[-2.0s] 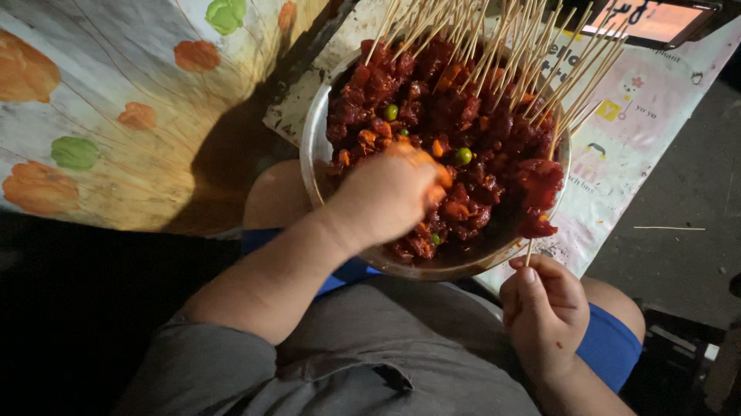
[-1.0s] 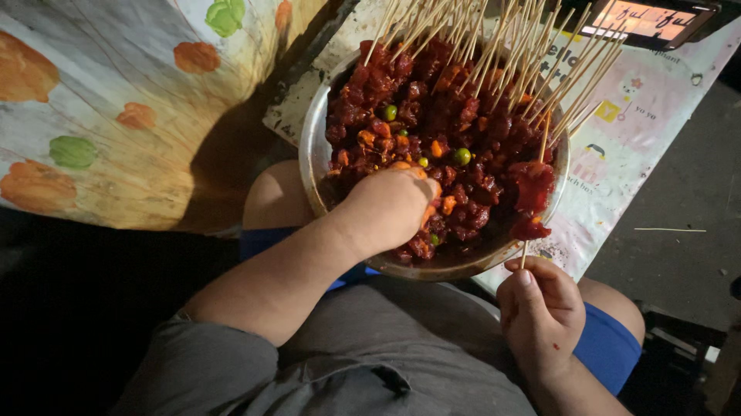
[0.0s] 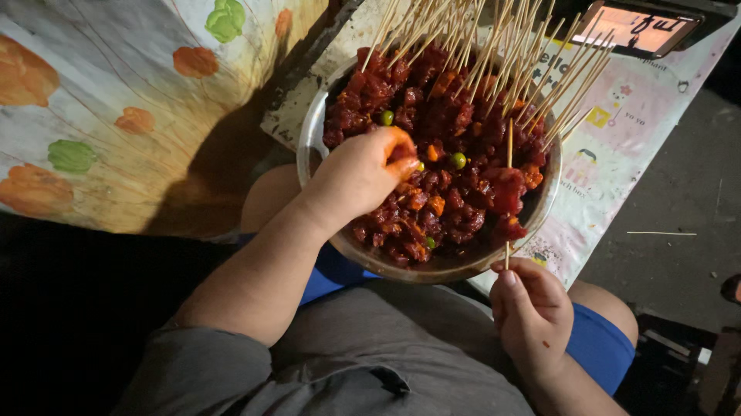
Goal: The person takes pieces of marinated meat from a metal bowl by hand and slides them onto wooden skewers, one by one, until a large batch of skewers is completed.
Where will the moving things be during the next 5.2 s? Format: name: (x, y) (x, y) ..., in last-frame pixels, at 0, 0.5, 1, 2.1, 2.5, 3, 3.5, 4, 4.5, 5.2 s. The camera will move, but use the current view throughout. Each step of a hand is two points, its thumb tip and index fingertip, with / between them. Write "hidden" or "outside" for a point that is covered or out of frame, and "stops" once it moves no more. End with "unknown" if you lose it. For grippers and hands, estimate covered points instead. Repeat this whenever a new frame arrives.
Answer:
wooden skewer with red meat: (508, 203) (448, 219) (448, 224) (458, 219) (455, 230) (459, 233) (459, 224) (464, 208) (468, 211) (550, 162)
piece of red marinated meat: (402, 153) (416, 147) (413, 147) (438, 151) (428, 180) (443, 194) (444, 176) (451, 174) (460, 165) (539, 128)
left hand: (415, 164)/(406, 156) (403, 117)/(417, 113) (398, 119)/(404, 111) (406, 140)/(426, 133) (434, 168)/(438, 162) (442, 184)/(445, 175) (438, 189)/(449, 158) (465, 215)/(466, 195) (478, 249)/(483, 199) (418, 179)/(409, 141)
right hand: (511, 276)/(500, 266) (477, 294)/(470, 279) (476, 295)/(472, 281) (479, 287)/(473, 278) (480, 294)/(476, 283) (480, 299)/(473, 290) (483, 293)/(476, 288) (481, 287)/(475, 277) (483, 281)/(477, 274) (581, 243)/(563, 233)

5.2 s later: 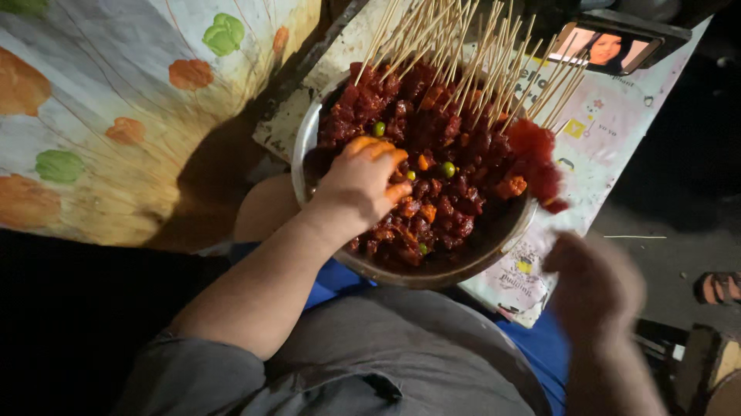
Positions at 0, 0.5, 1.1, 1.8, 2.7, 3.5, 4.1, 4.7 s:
wooden skewer with red meat: (541, 173) (539, 196) (531, 167) stops
wooden skewer: hidden hidden hidden hidden hidden (670, 196) (519, 262) (508, 201)
piece of red marinated meat: (528, 139) (512, 208) (507, 180) hidden hidden hidden hidden hidden
left hand: (410, 188)/(400, 150) (421, 192)/(424, 162) (418, 189)/(420, 154) (414, 189)/(411, 156) (413, 189)/(411, 159) (421, 182)/(416, 167) (476, 229)/(460, 216) (445, 169)/(454, 158)
right hand: (569, 250)/(552, 241) (677, 110)/(672, 113) (556, 235)/(546, 236) (577, 149)/(573, 159) (518, 164)/(515, 178) (652, 222)/(636, 204) (522, 282)/(505, 258) (505, 270)/(491, 257)

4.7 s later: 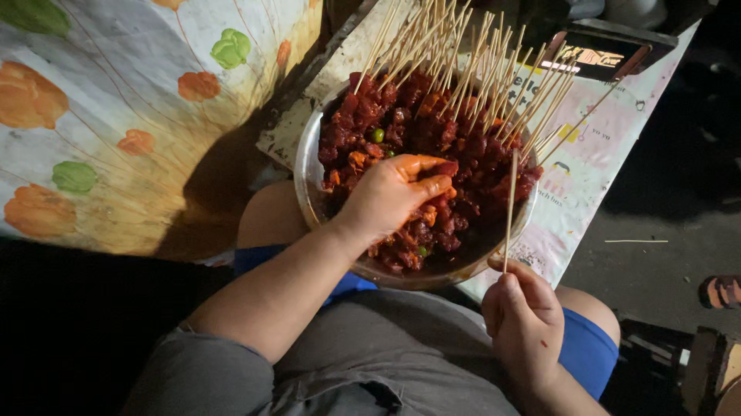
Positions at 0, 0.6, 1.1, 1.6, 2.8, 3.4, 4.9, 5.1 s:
wooden skewer: (511, 210) (476, 219) (467, 227) (450, 232) (452, 235) (452, 234) stops
piece of red marinated meat: (446, 169) (406, 171) (407, 147) (422, 172) (429, 179) (428, 182) (436, 192) (439, 192)
left hand: (449, 179)/(457, 168) (420, 181)/(405, 163) (417, 154)/(432, 149) (419, 149)/(440, 151) (414, 158)/(438, 165) (418, 157)/(439, 159) (418, 167)/(448, 177) (426, 175)/(451, 176)
right hand: (509, 278)/(495, 265) (490, 280)/(480, 273) (484, 285)/(476, 277) (469, 294)/(463, 285) (470, 294)/(467, 283) stops

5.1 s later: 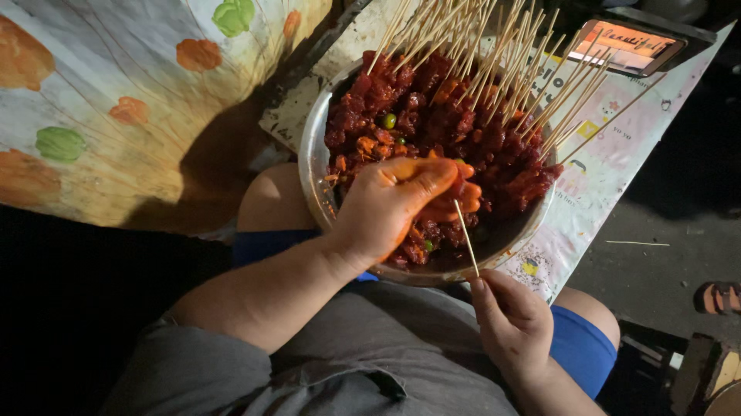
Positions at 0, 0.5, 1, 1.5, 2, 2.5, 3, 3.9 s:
wooden skewer: (464, 229) (466, 229) (459, 235) (465, 220) (472, 212) (508, 203) (503, 202) (474, 207)
piece of red marinated meat: (455, 185) (462, 195) (443, 182) (464, 199) (476, 220) (506, 212) (502, 216) (475, 218)
left hand: (444, 167)/(468, 168) (455, 185)/(475, 179) (435, 161)/(458, 163) (456, 181)/(477, 189) (478, 198)/(488, 206) (427, 162)/(430, 156) (442, 205)/(444, 198) (426, 131)/(446, 143)
right hand: (475, 288)/(475, 277) (476, 290)/(473, 279) (471, 294)/(472, 279) (479, 289)/(471, 283) (484, 281)/(472, 275) (505, 279)/(495, 269) (503, 281)/(491, 272) (489, 283)/(477, 276)

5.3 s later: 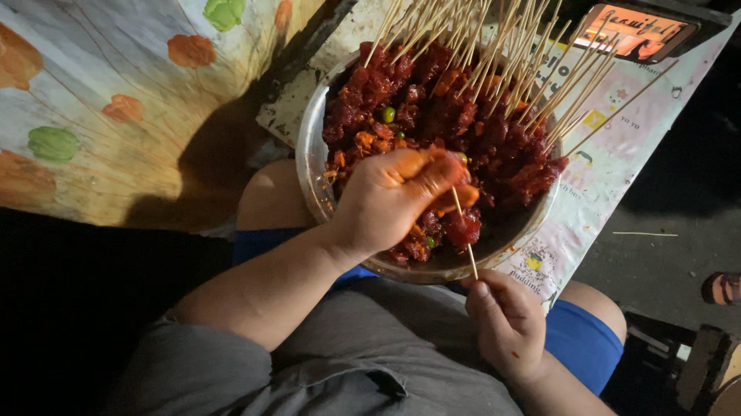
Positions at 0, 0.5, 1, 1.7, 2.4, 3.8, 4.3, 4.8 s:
wooden skewer: (462, 217) (470, 209) (494, 202) (507, 203) (508, 205) (509, 204) (507, 205) (498, 204)
piece of red marinated meat: (463, 228) (470, 223) (494, 216) (506, 219) (506, 220) (507, 219) (504, 220) (498, 218)
piece of red marinated meat: (452, 171) (475, 199) (494, 191) (509, 194) (509, 196) (510, 194) (509, 196) (499, 194)
left hand: (448, 168)/(469, 170) (462, 195)/(482, 176) (417, 143)/(415, 129) (450, 236)/(451, 236) (450, 220)/(447, 210) (419, 144)/(418, 135) (423, 173)/(417, 165) (420, 152)/(440, 128)
right hand: (481, 287)/(471, 285) (484, 285)/(474, 278) (500, 277)/(489, 270) (507, 280)/(495, 272) (509, 280)/(496, 274) (510, 283)/(498, 274) (508, 282)/(496, 275) (504, 280)/(492, 273)

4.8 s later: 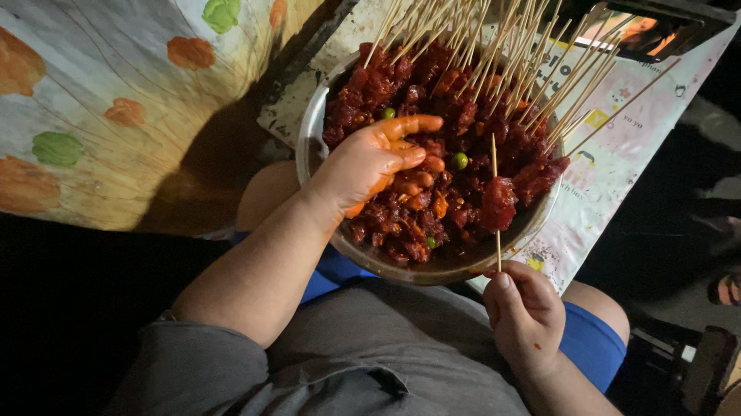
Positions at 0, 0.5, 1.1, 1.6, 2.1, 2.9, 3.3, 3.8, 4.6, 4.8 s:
wooden skewer: (497, 203) (486, 205) (453, 211) (462, 217) (466, 223) (470, 222) (471, 226) (459, 220) stops
piece of red marinated meat: (497, 217) (487, 218) (458, 223) (465, 227) (468, 235) (472, 233) (472, 236) (462, 232) stops
piece of red marinated meat: (498, 193) (486, 194) (452, 203) (461, 206) (464, 216) (467, 215) (468, 218) (459, 211) stops
piece of red marinated meat: (413, 163) (432, 142) (425, 144) (429, 142) (434, 167) (449, 186) (452, 195) (439, 167) (444, 172) (447, 178)
left hand: (418, 152)/(437, 128) (444, 156)/(443, 140) (419, 124)/(429, 121) (435, 138)/(449, 134) (453, 165)/(464, 175) (441, 157)/(468, 162) (449, 167)/(475, 170) (421, 139)/(449, 134) (430, 140)/(456, 145) (439, 150)/(462, 150)
right hand: (504, 279)/(492, 272) (498, 279)/(485, 270) (475, 283)/(469, 274) (480, 280)/(474, 273) (480, 287)/(476, 276) (484, 287)/(477, 277) (487, 288)/(479, 283) stops

